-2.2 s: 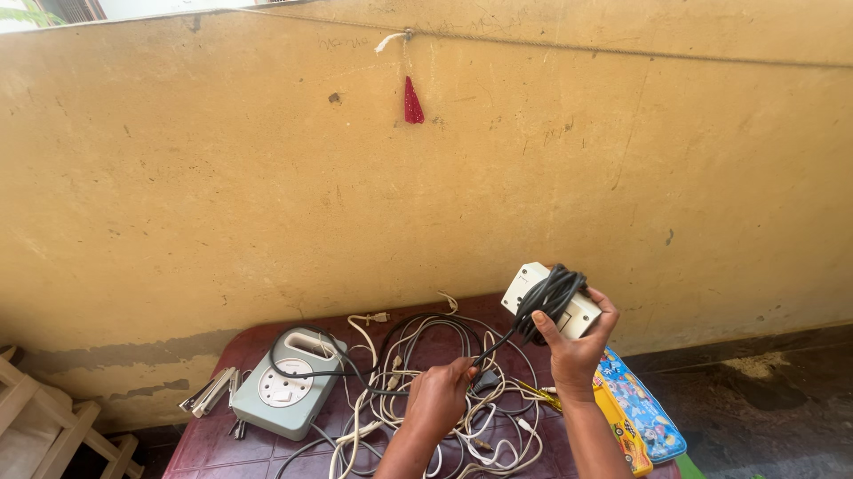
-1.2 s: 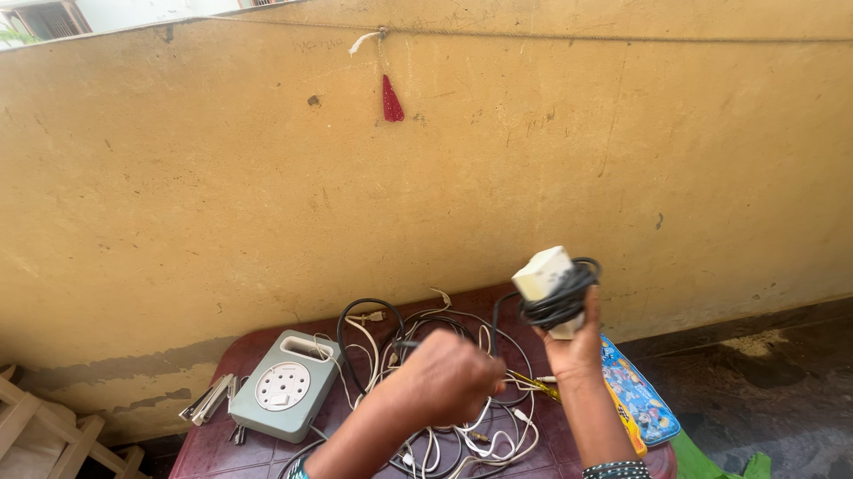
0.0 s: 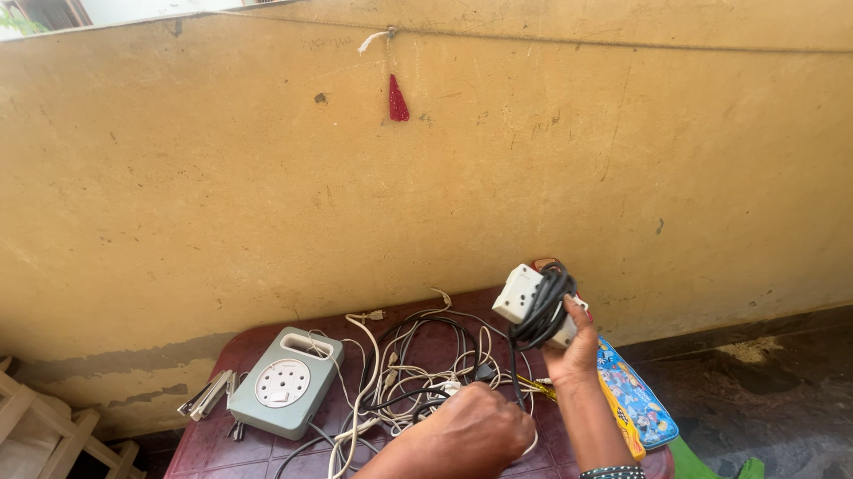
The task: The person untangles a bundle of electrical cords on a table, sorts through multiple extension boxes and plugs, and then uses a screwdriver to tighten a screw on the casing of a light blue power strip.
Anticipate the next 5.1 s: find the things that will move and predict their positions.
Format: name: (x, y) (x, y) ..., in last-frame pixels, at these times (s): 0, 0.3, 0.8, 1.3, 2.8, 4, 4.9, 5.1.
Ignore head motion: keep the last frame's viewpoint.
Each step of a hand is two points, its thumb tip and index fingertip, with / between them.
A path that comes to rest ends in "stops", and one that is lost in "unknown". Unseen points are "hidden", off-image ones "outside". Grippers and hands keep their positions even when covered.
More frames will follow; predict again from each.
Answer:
white extension box with black cord: (538, 305) (513, 308) (489, 345) (495, 356) (556, 298) (512, 307) (506, 328) (504, 328)
left hand: (500, 445)/(499, 438) (495, 363)/(494, 359) (507, 300)/(488, 297) (522, 310)/(500, 301) (495, 340)/(506, 336) (505, 343)/(485, 354) (516, 325)/(494, 310) (510, 321)/(483, 308)
right hand: (570, 299)/(564, 289) (525, 312)/(533, 285) (514, 331)/(504, 304) (517, 351)/(507, 311) (601, 300)/(580, 275) (509, 325)/(537, 283) (498, 348)/(517, 301) (510, 352)/(528, 296)

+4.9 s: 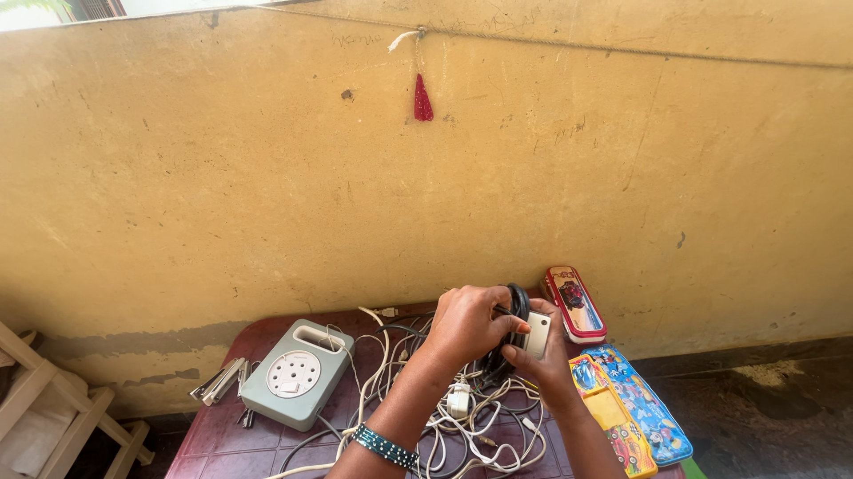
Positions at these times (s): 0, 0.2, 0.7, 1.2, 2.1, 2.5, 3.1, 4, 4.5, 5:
white extension box with black cord: (517, 330) (515, 331) (526, 342) (592, 305) (580, 308) (583, 296) (531, 302) (502, 360) (558, 335) (553, 301)
left hand: (528, 327)/(507, 312) (522, 324)/(495, 309) (510, 280)/(508, 292) (510, 301)/(507, 306) (500, 360)/(512, 343) (515, 376)/(511, 374) (500, 330)/(495, 331) (522, 271)/(499, 276) (492, 311)/(493, 331) (486, 354)/(477, 365)
right hand: (508, 350)/(529, 304) (520, 355)/(541, 299) (565, 363)/(551, 297) (641, 324)/(619, 285) (630, 317)/(606, 287) (597, 306)/(622, 290) (532, 325)/(555, 284) (542, 363)/(520, 313) (615, 338)/(574, 310) (591, 308)/(585, 289)

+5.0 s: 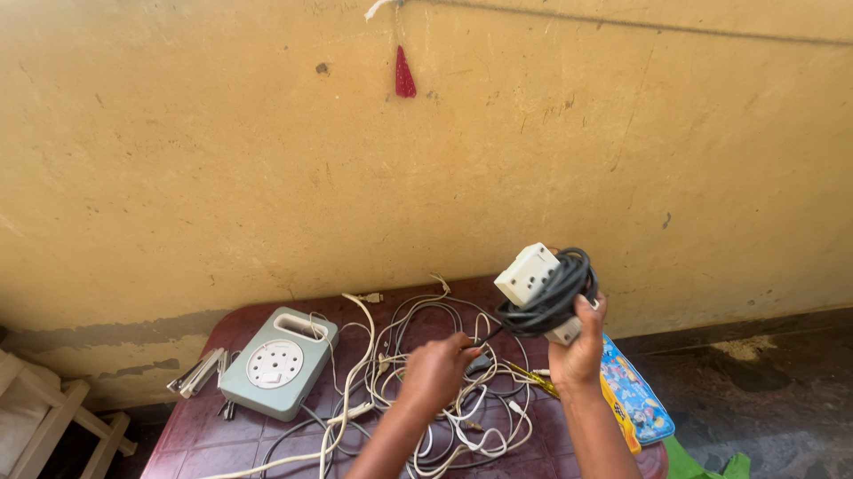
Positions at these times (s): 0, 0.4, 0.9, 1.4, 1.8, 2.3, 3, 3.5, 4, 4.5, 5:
white extension box with black cord: (546, 293) (504, 302) (446, 324) (442, 321) (443, 324) (445, 325) (445, 324) (448, 328) (451, 334) stops
left hand: (477, 346)/(467, 357) (434, 344)/(422, 350) (432, 341)/(413, 340) (430, 343)/(414, 329) (436, 338)/(427, 294) (458, 344)/(442, 303) (465, 350)/(438, 305) (470, 364)/(440, 309) (473, 379)/(443, 313) (473, 380)/(433, 314) (470, 380)/(432, 311)
right hand: (586, 300)/(579, 280) (520, 308)/(534, 289) (454, 325)/(473, 320) (449, 331)/(468, 321) (448, 335)/(464, 319) (461, 325)/(468, 321) (461, 329)/(463, 335) (460, 339)/(474, 333) (475, 342)/(486, 347) (471, 339)/(474, 342) (487, 335)/(481, 334)

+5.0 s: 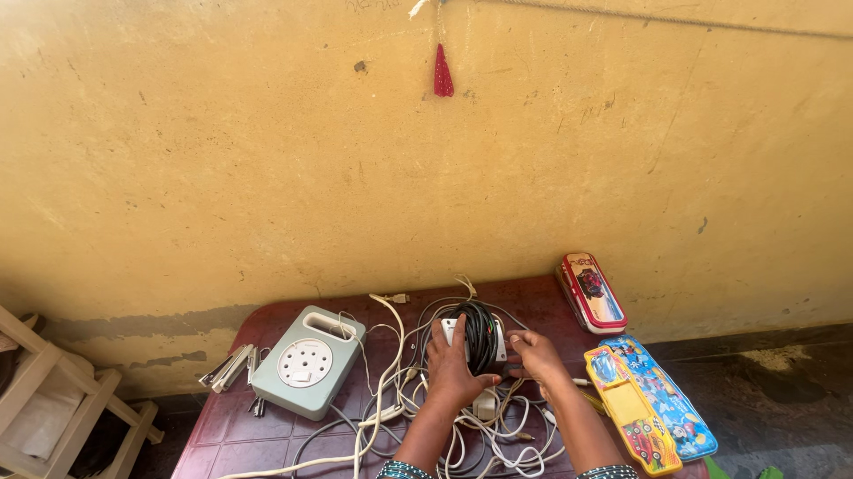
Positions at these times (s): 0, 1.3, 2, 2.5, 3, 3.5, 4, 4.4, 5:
white extension box with black cord: (473, 338) (512, 283) (514, 268) (525, 266) (523, 264) (514, 272) (512, 272) (504, 276) (504, 276)
left hand: (499, 385)/(458, 313) (490, 298)/(486, 270) (501, 284)/(491, 265) (518, 282)/(501, 260) (506, 269)/(501, 253) (502, 280)/(489, 259) (493, 287)/(483, 253) (431, 301)/(435, 285) (346, 397)/(352, 377)
right hand: (514, 337)/(506, 336) (548, 302)/(552, 286) (548, 322)/(559, 308) (543, 324)/(551, 310) (539, 327)/(545, 313) (533, 330)/(540, 318) (530, 340)/(541, 322) (537, 354)/(543, 332) (540, 371)/(541, 355)

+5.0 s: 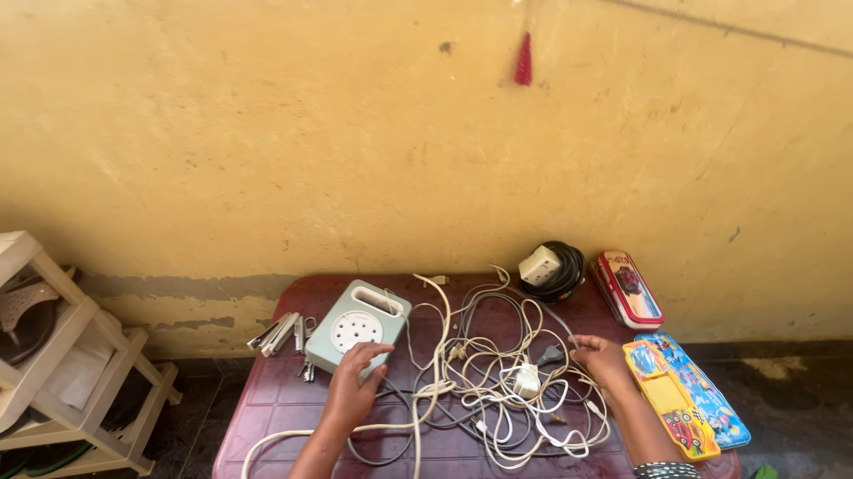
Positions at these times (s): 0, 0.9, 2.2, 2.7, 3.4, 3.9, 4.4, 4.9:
light blue power strip with handle: (357, 331) (357, 331) (357, 331) (357, 331) (341, 323) (342, 324) (346, 326) (339, 306)
thick cream power cord: (421, 395) (421, 395) (515, 411) (462, 448) (537, 394) (552, 402) stops
tangle of thin white cords with plugs: (513, 379) (513, 379) (513, 379) (513, 379) (513, 379) (513, 379) (521, 355) (507, 365)
left hand: (384, 369)/(391, 349) (307, 317)/(305, 301) (288, 323)/(283, 309) (308, 329)/(296, 313) (316, 331)/(301, 314) (318, 330)/(303, 315) (320, 328)/(299, 315) (334, 341)/(310, 291)
right hand: (569, 351)/(570, 335) (495, 336)/(494, 313) (573, 241)/(565, 240) (444, 441)/(427, 371) (547, 274)/(538, 263) (504, 326)/(499, 305) (385, 314)/(402, 302) (373, 285)/(384, 259)

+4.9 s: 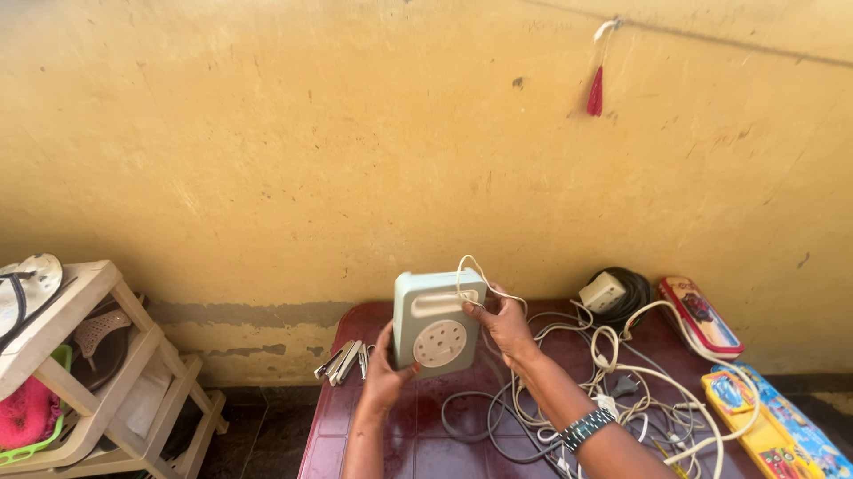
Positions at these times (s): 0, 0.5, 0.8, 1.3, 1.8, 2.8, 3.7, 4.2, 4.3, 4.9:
light blue power strip with handle: (437, 326) (445, 345) (438, 346) (335, 318) (313, 322) (302, 323) (295, 328) (287, 325) (286, 324) (274, 331)
thick cream power cord: (693, 399) (693, 399) (693, 399) (693, 399) (693, 399) (695, 410) (659, 367) (681, 389) stops
tangle of thin white cords with plugs: (586, 392) (583, 401) (588, 407) (594, 385) (589, 392) (590, 377) (587, 341) (562, 351) (555, 355) (568, 347)
left hand: (423, 362)/(401, 314) (428, 339)/(416, 325) (423, 342)/(409, 328) (305, 331)/(304, 314) (278, 343)/(294, 321) (263, 347)/(277, 321) (257, 350)/(271, 325) (248, 353)/(263, 322) (249, 354)/(265, 323) (239, 359)/(255, 329)
right hand: (466, 308)/(471, 284) (495, 319)/(496, 292) (487, 304)/(486, 267) (609, 239)/(591, 240) (552, 447)/(552, 404) (636, 327)/(613, 288) (644, 330)/(643, 313) (596, 354)/(579, 337) (572, 361)/(559, 343) (513, 397)/(512, 401)

